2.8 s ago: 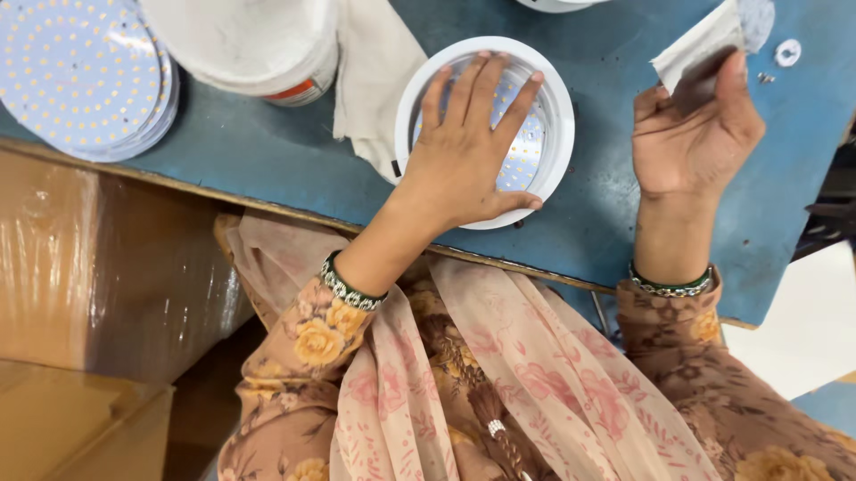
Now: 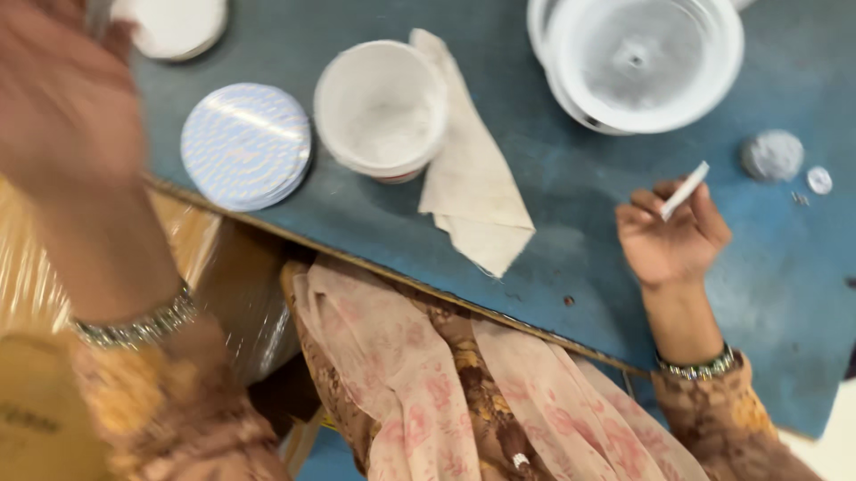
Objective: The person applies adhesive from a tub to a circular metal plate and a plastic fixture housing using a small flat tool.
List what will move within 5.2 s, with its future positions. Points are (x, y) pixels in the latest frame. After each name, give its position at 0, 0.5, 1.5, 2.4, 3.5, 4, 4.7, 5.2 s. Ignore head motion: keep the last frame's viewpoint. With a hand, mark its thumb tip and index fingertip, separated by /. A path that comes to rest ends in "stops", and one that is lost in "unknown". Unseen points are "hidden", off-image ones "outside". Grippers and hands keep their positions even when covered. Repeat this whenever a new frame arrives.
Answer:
flat metal scraper: (683, 194) (718, 205) (660, 203) (515, 185) (579, 125) (520, 107) (454, 86) (443, 95)
white round fixture housing with bare metal base: (645, 56) (653, 56) (556, 214) (537, 207) (538, 213) (535, 223) stops
left hand: (98, 6)/outside (648, 144)/(662, 100) (523, 213)/(495, 167) (484, 178)/(493, 155) (485, 207)/(474, 175) (478, 217)/(469, 186) (476, 215)/(466, 185) (472, 216)/(461, 186)
right hand: (704, 190)/(695, 191) (735, 198)/(730, 200) (692, 197)/(678, 199) (525, 203)/(507, 198) (597, 153)/(600, 132) unknown

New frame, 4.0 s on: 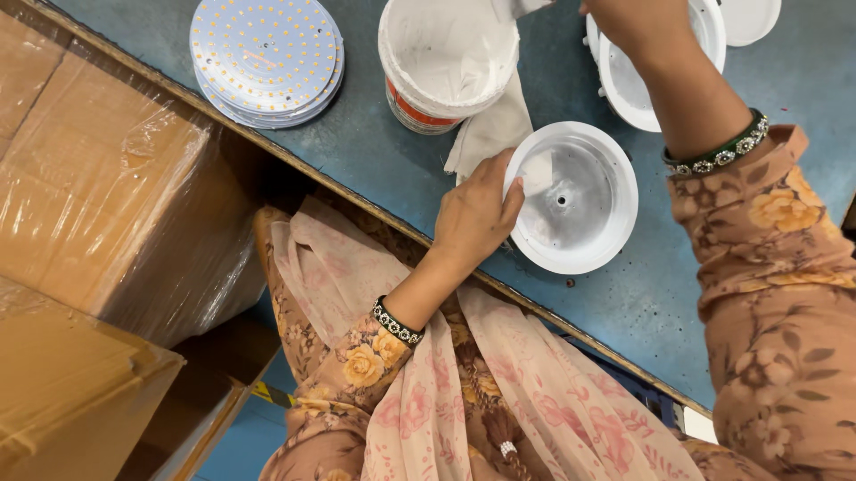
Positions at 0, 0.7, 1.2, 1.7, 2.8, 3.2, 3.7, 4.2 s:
flat metal scraper: (604, 70) (531, 37) (537, 37) (620, 184) (590, 192) (620, 185) (619, 164) (595, 164)
left hand: (520, 180)/(514, 148) (518, 178)/(511, 146) (513, 178)/(505, 147) (510, 181)/(505, 149) (513, 172)/(511, 148) (535, 159)/(524, 166) (530, 157)/(527, 128) (518, 169)/(518, 133)

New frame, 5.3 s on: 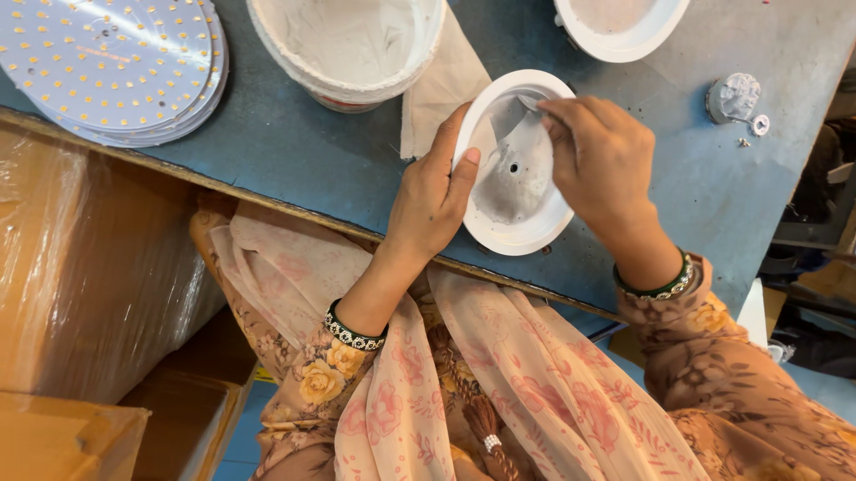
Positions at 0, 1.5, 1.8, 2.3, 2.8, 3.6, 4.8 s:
flat metal scraper: (527, 110) (488, 197) (511, 205) (498, 210) (503, 136) (496, 163) (551, 188)
right hand: (546, 118)/(543, 108) (508, 211)/(486, 200) (545, 210)/(516, 206) (527, 222)/(503, 214) (518, 150)/(506, 138) (514, 177)/(497, 167) (574, 195)/(560, 193)

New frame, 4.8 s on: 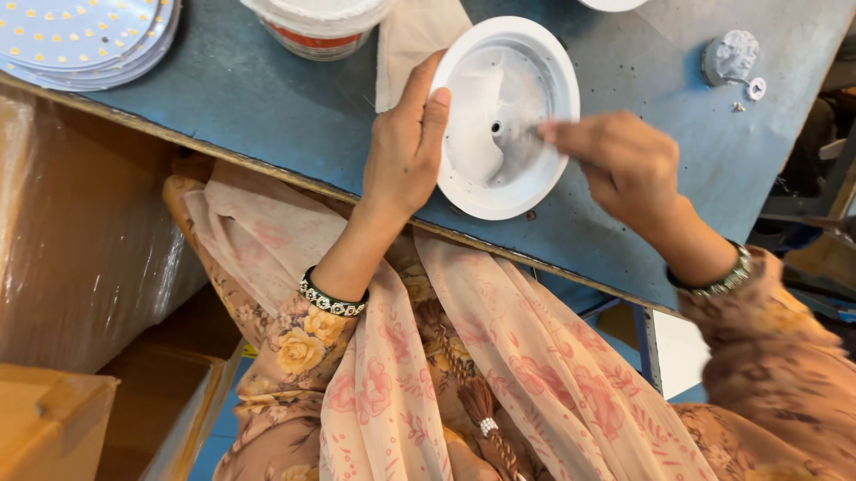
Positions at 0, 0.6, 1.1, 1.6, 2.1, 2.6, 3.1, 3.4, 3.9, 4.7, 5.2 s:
flat metal scraper: (535, 134) (533, 126) (500, 84) (539, 88) (533, 127) (588, 111) (562, 61) (521, 54) (551, 125) (553, 119) (541, 111)
white round fixture housing with bare metal base: (503, 119) (501, 119) (504, 119) (505, 114) (505, 112) (509, 82) (521, 81) (519, 88) (527, 96) stops
left hand: (442, 90)/(446, 48) (439, 90)/(440, 47) (442, 91)/(446, 51) (443, 87)/(446, 42) (439, 86)/(438, 43) (461, 145)/(442, 122) (466, 68)/(443, 32) (456, 80)/(438, 35) (456, 80)/(437, 34) (453, 87)/(431, 39) (456, 89)/(437, 42)
right hand: (559, 141)/(544, 138) (553, 142)/(532, 137) (541, 93)/(519, 98) (563, 104)/(544, 97) (555, 137)/(534, 132) (591, 109)/(594, 96) (586, 68)/(578, 62) (543, 57)/(529, 66) (568, 134)/(548, 136) (564, 135)/(549, 130) (558, 115)/(550, 108)

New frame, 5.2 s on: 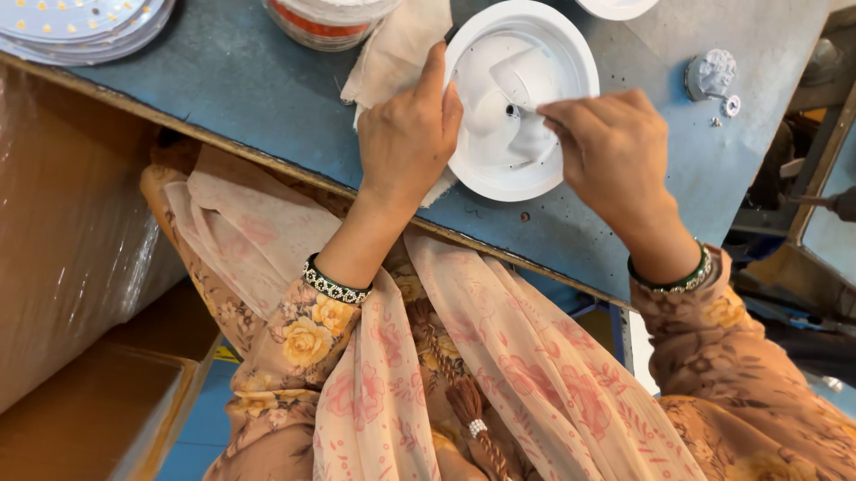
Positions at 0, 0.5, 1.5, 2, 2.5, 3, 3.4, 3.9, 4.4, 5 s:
flat metal scraper: (535, 114) (515, 130) (571, 111) (570, 119) (589, 42) outside outside outside outside (425, 31)
circular metal LED plate: (60, 5) (60, 5) (60, 5) outside outside (278, 152) (282, 93) (266, 94) (318, 144) (361, 152)
left hand: (452, 88)/(436, 41) (457, 87)/(440, 40) outside (233, 0)/outside outside (196, 178)/(278, 64) (224, 130)/(310, 40) (210, 130)/(294, 33) (234, 150)/(326, 55) (259, 140)/(362, 46)
right hand: (551, 119)/(544, 112) (527, 148)/(517, 135) (573, 109)/(574, 102) (586, 115)/(579, 107) (621, 44)/(605, 24) outside outside outside outside (487, 19)/(472, 1)

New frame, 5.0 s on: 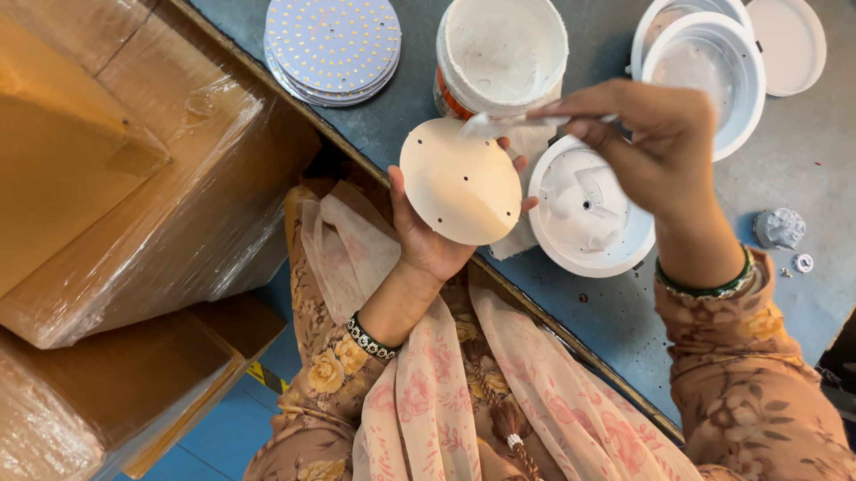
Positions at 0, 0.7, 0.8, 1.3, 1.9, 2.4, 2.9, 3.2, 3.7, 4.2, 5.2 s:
flat metal scraper: (524, 122) (439, 192) (437, 203) (486, 227) (466, 211) (516, 184) (490, 197) (458, 191) (459, 206) (444, 221) (463, 251)
circular metal LED plate: (460, 180) (443, 203) (443, 201) (438, 201) (448, 212) (460, 221) (448, 219) (447, 219) (452, 217) (442, 210) (465, 218)
left hand: (385, 169)/(474, 129) (373, 214)/(458, 133) (377, 217)/(442, 127) (383, 224)/(419, 125) (423, 273)/(438, 134) (482, 328)/(439, 157) (469, 315)/(431, 159) (455, 305)/(438, 153) (430, 291)/(459, 146) (417, 266)/(448, 143) (377, 194)/(480, 164)
right hand: (570, 123)/(561, 109) (470, 225)/(439, 207) (466, 237)/(438, 220) (513, 237)/(501, 230) (511, 219)/(498, 206) (518, 181)/(517, 163) (495, 197)/(492, 179) (483, 212)/(481, 192) (483, 231)/(483, 217) (486, 243)/(473, 226) (515, 259)/(487, 256)

